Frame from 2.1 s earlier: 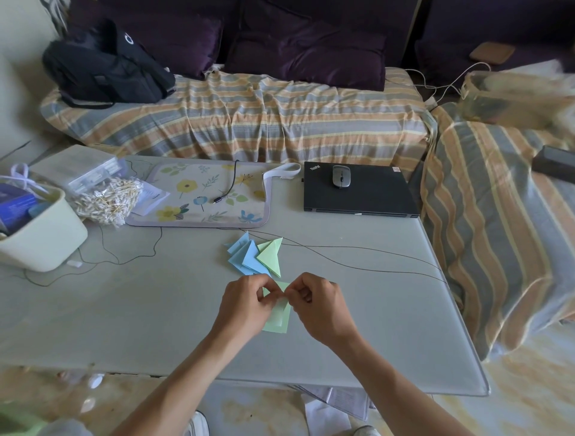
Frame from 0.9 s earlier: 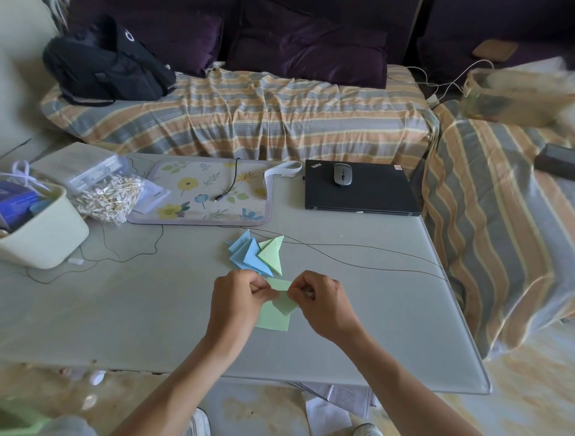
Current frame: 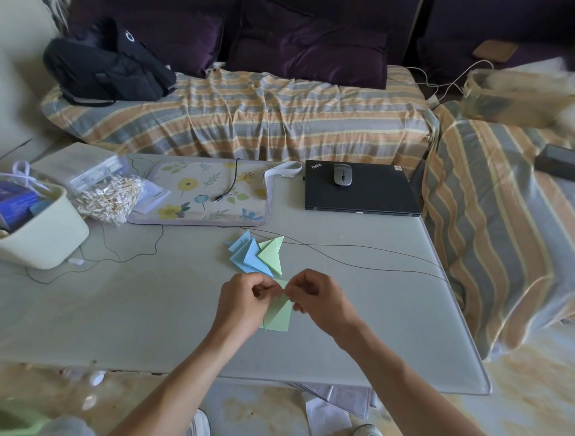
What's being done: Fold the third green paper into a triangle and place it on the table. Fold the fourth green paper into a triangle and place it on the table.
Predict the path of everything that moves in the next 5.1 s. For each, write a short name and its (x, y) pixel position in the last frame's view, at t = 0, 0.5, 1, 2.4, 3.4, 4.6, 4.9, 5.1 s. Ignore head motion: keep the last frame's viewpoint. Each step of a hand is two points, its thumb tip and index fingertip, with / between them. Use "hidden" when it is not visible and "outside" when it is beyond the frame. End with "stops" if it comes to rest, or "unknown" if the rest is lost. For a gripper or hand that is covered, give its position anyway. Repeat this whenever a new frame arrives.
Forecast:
light green origami paper: (276, 306) (277, 305) (282, 300) (284, 311) (280, 308) (269, 254) stops
light green origami paper: (279, 319) (279, 319) (279, 319) (279, 319) (279, 319) (279, 319) (263, 303) (262, 302)
left hand: (278, 289)/(280, 293) (277, 293)/(276, 295) (279, 291)/(278, 298) (276, 294)/(278, 296) (263, 289)/(268, 294) (233, 289)/(238, 280) stops
right hand: (290, 292)/(291, 294) (289, 294)/(290, 298) (293, 289)/(295, 292) (287, 296)/(285, 298) (283, 290)/(283, 292) (281, 276)/(281, 270) (265, 309)/(276, 273) (266, 307)/(277, 275)

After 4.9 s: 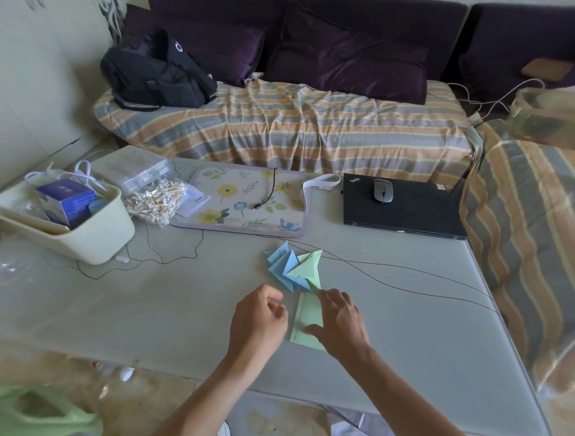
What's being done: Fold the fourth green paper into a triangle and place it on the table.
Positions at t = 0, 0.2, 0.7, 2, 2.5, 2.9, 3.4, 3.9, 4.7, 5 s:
light green origami paper: (308, 320) (308, 319) (311, 329) (307, 332) (336, 329) (344, 322) (348, 317) (337, 333) stops
flat green paper sheet: hidden hidden hidden (297, 366) (323, 356) stops
left hand: (278, 303)/(280, 293) (277, 304)/(281, 294) (287, 309)/(290, 301) (296, 333)/(284, 313) (310, 303)/(312, 306) (312, 293)/(318, 298) (337, 285)/(330, 292) (329, 314)/(325, 317) (329, 318)/(334, 309) (329, 314)/(336, 305)
right hand: (304, 325)/(315, 288) (305, 323)/(317, 290) (315, 324)/(324, 294) (321, 316)/(321, 318) (333, 304)/(336, 296) (342, 308)/(346, 305) (340, 308)/(344, 304) (346, 306)/(332, 292) (340, 310)/(341, 311) (343, 306)/(344, 303)

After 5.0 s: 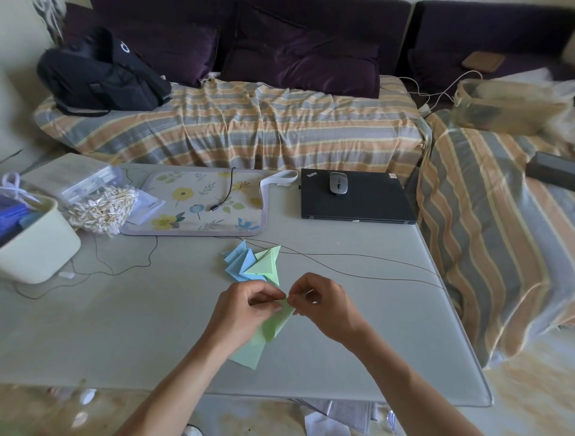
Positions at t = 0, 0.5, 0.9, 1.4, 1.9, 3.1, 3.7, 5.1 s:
light green origami paper: (275, 321) (288, 314) (286, 318) (288, 319) (285, 319) (284, 319) (294, 306) (289, 315)
left hand: (279, 308)/(285, 298) (281, 306)/(284, 294) (281, 293)/(282, 292) (286, 285)/(285, 290) (280, 282)/(282, 284) (278, 278)/(277, 284) (285, 292)/(288, 288) (282, 298)/(277, 309)
right hand: (293, 299)/(294, 295) (283, 298)/(290, 304) (281, 302)/(289, 312) (280, 301)/(289, 314) (280, 302)/(287, 315) (278, 299)/(286, 309) (293, 282)/(296, 295) (294, 280)/(293, 291)

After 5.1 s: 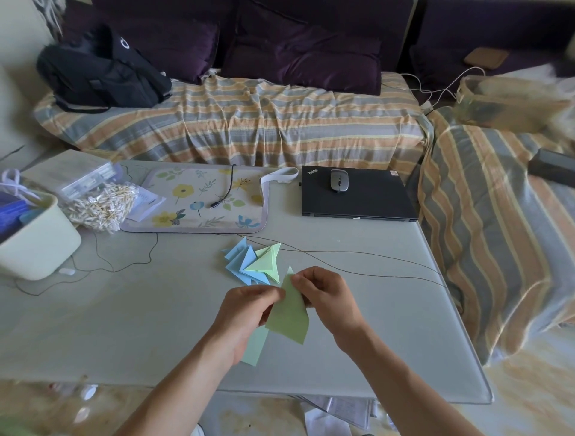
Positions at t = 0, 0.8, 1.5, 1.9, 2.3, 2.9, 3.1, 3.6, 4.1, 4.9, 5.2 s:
light green origami paper: (289, 312) (286, 301) (280, 293) (278, 295) (280, 312) (288, 317) (284, 314) (286, 316) (290, 301) (283, 286) (284, 292)
left hand: (282, 295)/(277, 306) (277, 286)/(278, 293) (272, 278)/(272, 281) (271, 278)/(273, 283) (276, 277)/(275, 280) (272, 277)/(274, 286) (264, 273)/(270, 281) (270, 281)/(267, 280) (280, 303)/(281, 305) (265, 284)/(270, 287) (268, 282)/(274, 282)
right hand: (295, 278)/(294, 288) (292, 282)/(294, 291) (293, 286)/(292, 295) (294, 290)/(293, 298) (286, 294)/(289, 301) (288, 293)/(289, 300) (287, 294)/(288, 302) (293, 298)/(296, 303) (290, 287)/(296, 288) (298, 289)/(295, 280) (299, 287)/(291, 282)

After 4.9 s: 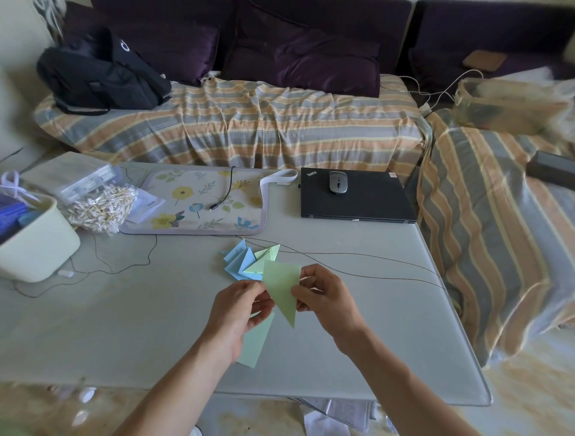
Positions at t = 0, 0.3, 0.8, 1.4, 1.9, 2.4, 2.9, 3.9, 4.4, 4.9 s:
light green origami paper: (282, 288) (283, 294) (285, 297) (286, 308) (285, 310) (286, 313) (279, 300) (284, 299) (287, 305) (287, 313)
left hand: (264, 286)/(269, 289) (267, 283)/(272, 284) (273, 281)/(274, 285) (281, 290)/(280, 289) (276, 285)/(278, 287) (277, 288)/(282, 290) (263, 281)/(269, 283) (275, 290)/(276, 288) (280, 291)/(278, 292) (279, 298)/(285, 304)
right hand: (297, 291)/(294, 282) (297, 289)/(290, 284) (304, 297)/(287, 291) (289, 291)/(286, 298) (287, 293)/(287, 302) (285, 292)/(285, 302) (295, 292)/(292, 301) (293, 290)/(292, 298) (293, 290)/(292, 298) (289, 299)/(292, 304)

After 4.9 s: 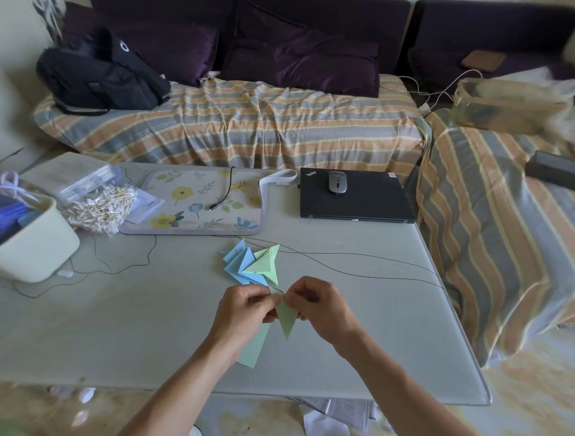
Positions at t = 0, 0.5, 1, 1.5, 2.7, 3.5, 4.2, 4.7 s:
light green origami paper: (286, 313) (283, 316) (285, 313) (280, 304) (283, 300) (282, 310) (286, 319) (285, 327)
left hand: (278, 298)/(285, 304) (278, 297)/(283, 300) (276, 289)/(278, 293) (262, 281)/(271, 285) (274, 287)/(282, 280) (274, 292)/(275, 290) (278, 296)/(287, 293) (273, 302)/(280, 305)

